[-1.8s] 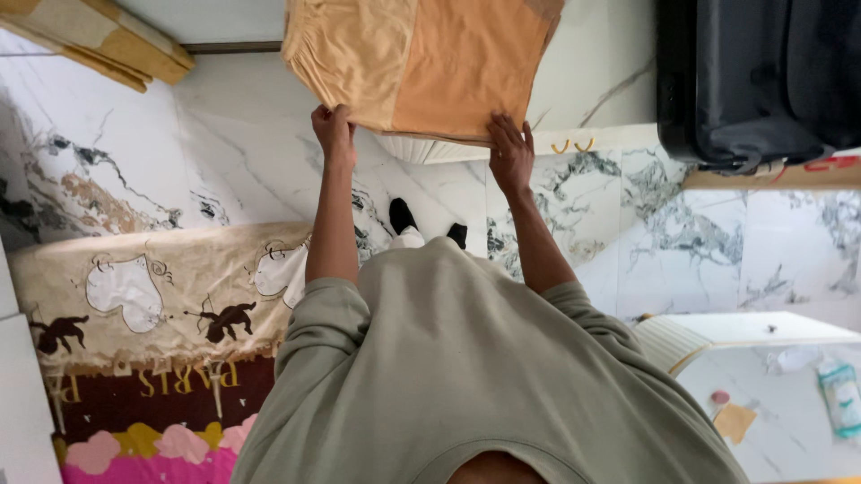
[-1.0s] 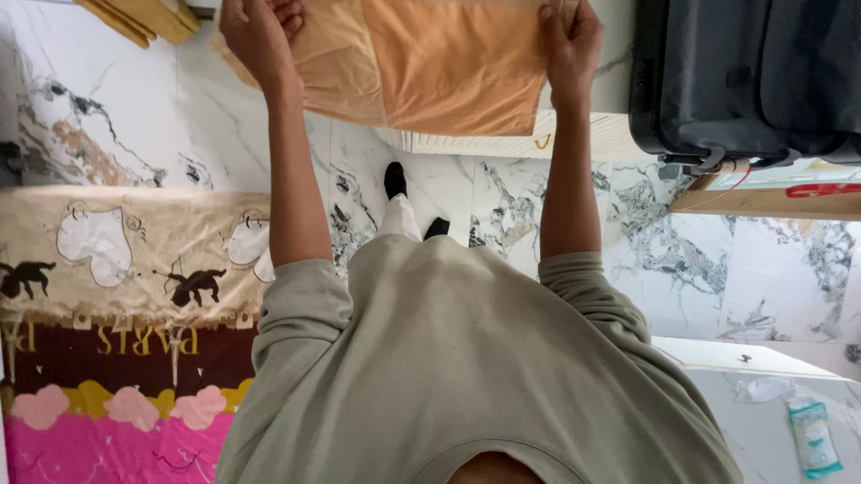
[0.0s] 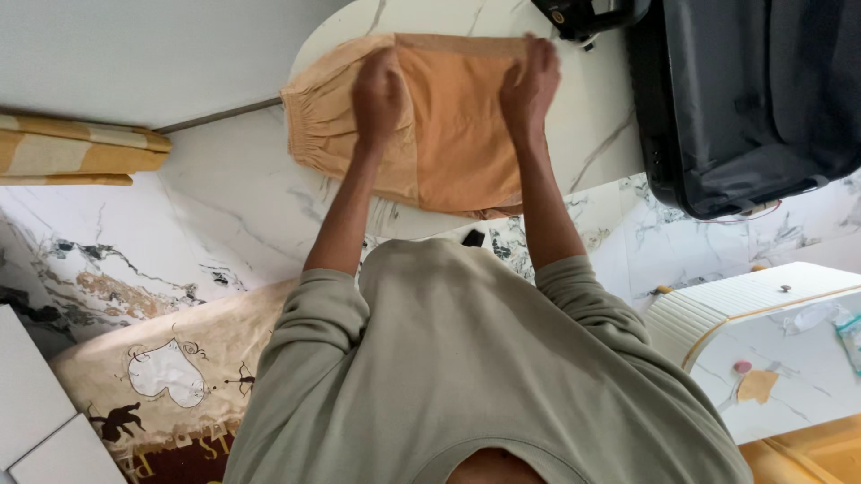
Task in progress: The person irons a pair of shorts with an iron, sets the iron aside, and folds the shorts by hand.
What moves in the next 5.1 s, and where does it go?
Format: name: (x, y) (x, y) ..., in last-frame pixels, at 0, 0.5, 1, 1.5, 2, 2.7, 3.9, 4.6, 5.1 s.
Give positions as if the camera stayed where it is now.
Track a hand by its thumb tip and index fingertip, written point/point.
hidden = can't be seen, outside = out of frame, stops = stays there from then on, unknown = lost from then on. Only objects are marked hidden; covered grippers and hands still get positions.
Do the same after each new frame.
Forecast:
orange two-tone shorts: (424, 121) (431, 121) (420, 95) (409, 100) (409, 96) (421, 110) (408, 107) (398, 115) (397, 115)
black and silver iron: (585, 16) (585, 16) (585, 16) (585, 16) outside (427, 125) (410, 83) (439, 82) (444, 73)
left hand: (389, 68)/(392, 50) (437, 98)/(417, 57) (426, 110)/(404, 79) (415, 114)/(388, 88) (427, 111)/(395, 90) (394, 110)/(367, 79) (373, 110)/(345, 81) (377, 98)/(337, 76) (373, 99)/(332, 78)
right hand: (518, 66)/(528, 39) (477, 90)/(495, 53) (455, 136)/(463, 95) outside outside (439, 91)/(448, 68) (423, 52)/(438, 32) (441, 61)/(455, 40) (445, 49)/(457, 21)

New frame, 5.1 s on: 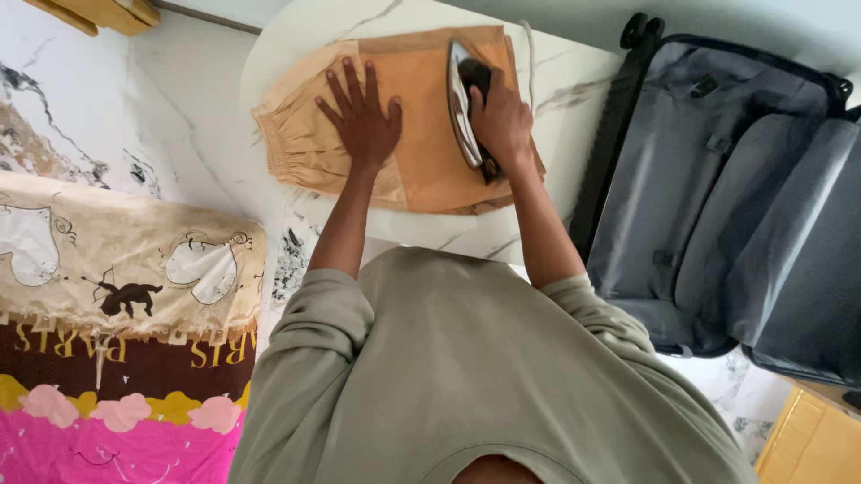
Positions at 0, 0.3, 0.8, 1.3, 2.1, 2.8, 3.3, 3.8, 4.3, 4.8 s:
orange two-tone shorts: (408, 121) (405, 117) (402, 117) (394, 92) (400, 93) (396, 92) (397, 92) (401, 94) (368, 83) (410, 92)
black and silver iron: (474, 110) (478, 89) (494, 102) (481, 107) (473, 124) (503, 145) (543, 100) (567, 95) (561, 93) (582, 102)
left hand: (394, 97)/(367, 60) (392, 99)/(364, 61) (392, 93)/(365, 56) (373, 64)/(366, 26) (382, 94)/(375, 63) (370, 98)/(360, 67) (370, 103)/(359, 73) (373, 102)/(361, 72) (350, 95)/(327, 70) (419, 112)/(393, 94)
right hand: (475, 91)/(494, 75) (477, 67)/(498, 48) (495, 82)/(518, 70) (483, 105)/(489, 80) (476, 127)/(469, 119) (510, 149)/(500, 143) (563, 112)/(568, 99) (574, 121)/(606, 101) (565, 117)/(589, 97) (420, 157)/(423, 121)

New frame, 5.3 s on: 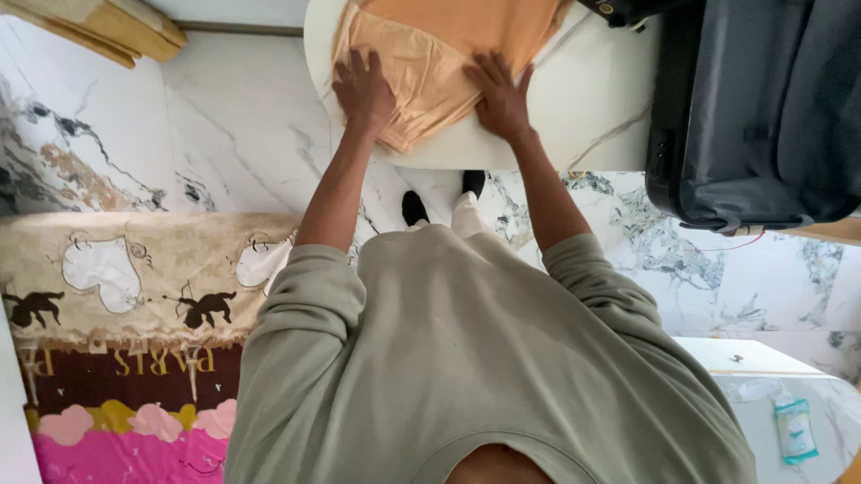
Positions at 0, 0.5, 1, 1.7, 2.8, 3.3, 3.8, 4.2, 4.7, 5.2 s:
orange two-tone shorts: (437, 56) (445, 59) (452, 51) (446, 44) (448, 52) (444, 55) (454, 66) (440, 62) (437, 59) (443, 65)
left hand: (381, 83)/(371, 52) (358, 89)/(380, 67) (369, 89)/(377, 76) (385, 72)/(376, 59) (377, 82)/(368, 81) (384, 62)/(361, 60) (388, 60)/(386, 35) (441, 84)/(415, 44) (441, 87)/(412, 46) (441, 90)/(414, 55)
right hand: (483, 98)/(467, 66) (514, 84)/(495, 72) (503, 111)/(490, 95) (493, 63)/(516, 62) (497, 11)/(508, 10) (489, 9)/outside (495, 27)/(501, 14) (447, 77)/(462, 27) (452, 75)/(456, 37) (448, 88)/(447, 49)

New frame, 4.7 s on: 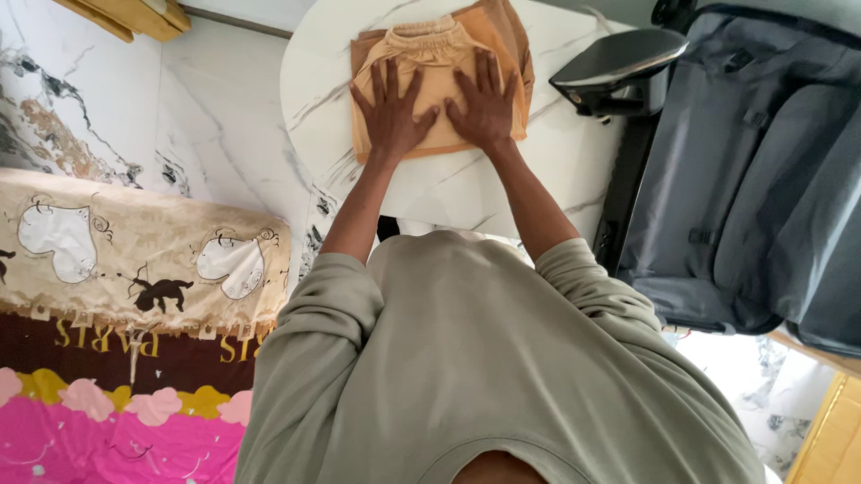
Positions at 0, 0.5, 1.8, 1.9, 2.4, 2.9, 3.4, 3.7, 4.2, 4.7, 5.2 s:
left hand: (437, 111)/(418, 68) (437, 114)/(418, 77) (442, 116)/(402, 55) (445, 116)/(400, 61) (428, 104)/(418, 64) (440, 108)/(416, 50) (436, 96)/(411, 56) (426, 105)/(400, 65) (426, 118)/(413, 83) (419, 115)/(414, 80) (431, 159)/(431, 146)
right hand: (449, 103)/(459, 71) (443, 114)/(449, 79) (443, 108)/(446, 60) (443, 106)/(447, 58) (452, 101)/(438, 71) (444, 106)/(431, 75) (449, 101)/(450, 61) (447, 105)/(457, 68) (466, 110)/(467, 83) (483, 146)/(478, 134) (475, 149)/(461, 121)

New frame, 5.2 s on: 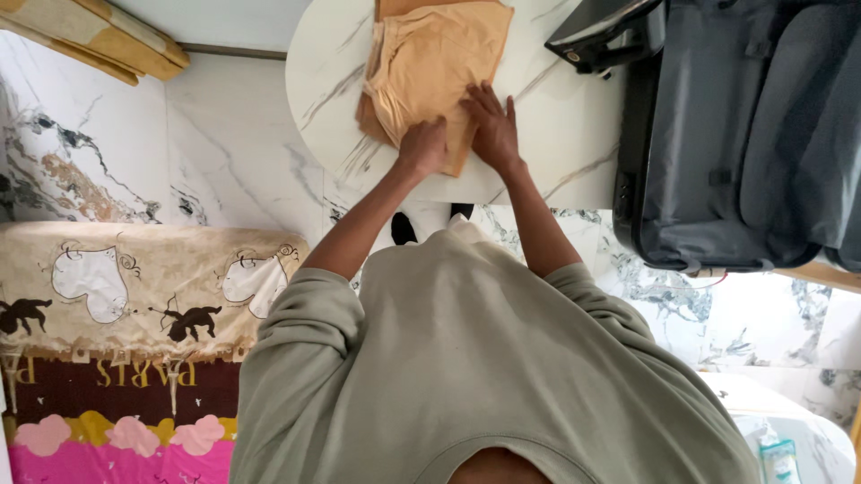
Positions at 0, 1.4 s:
orange two-tone shorts: (435, 81) (452, 93)
left hand: (442, 144)/(440, 132) (414, 143)/(410, 104)
right hand: (485, 126)/(467, 100) (500, 140)/(496, 129)

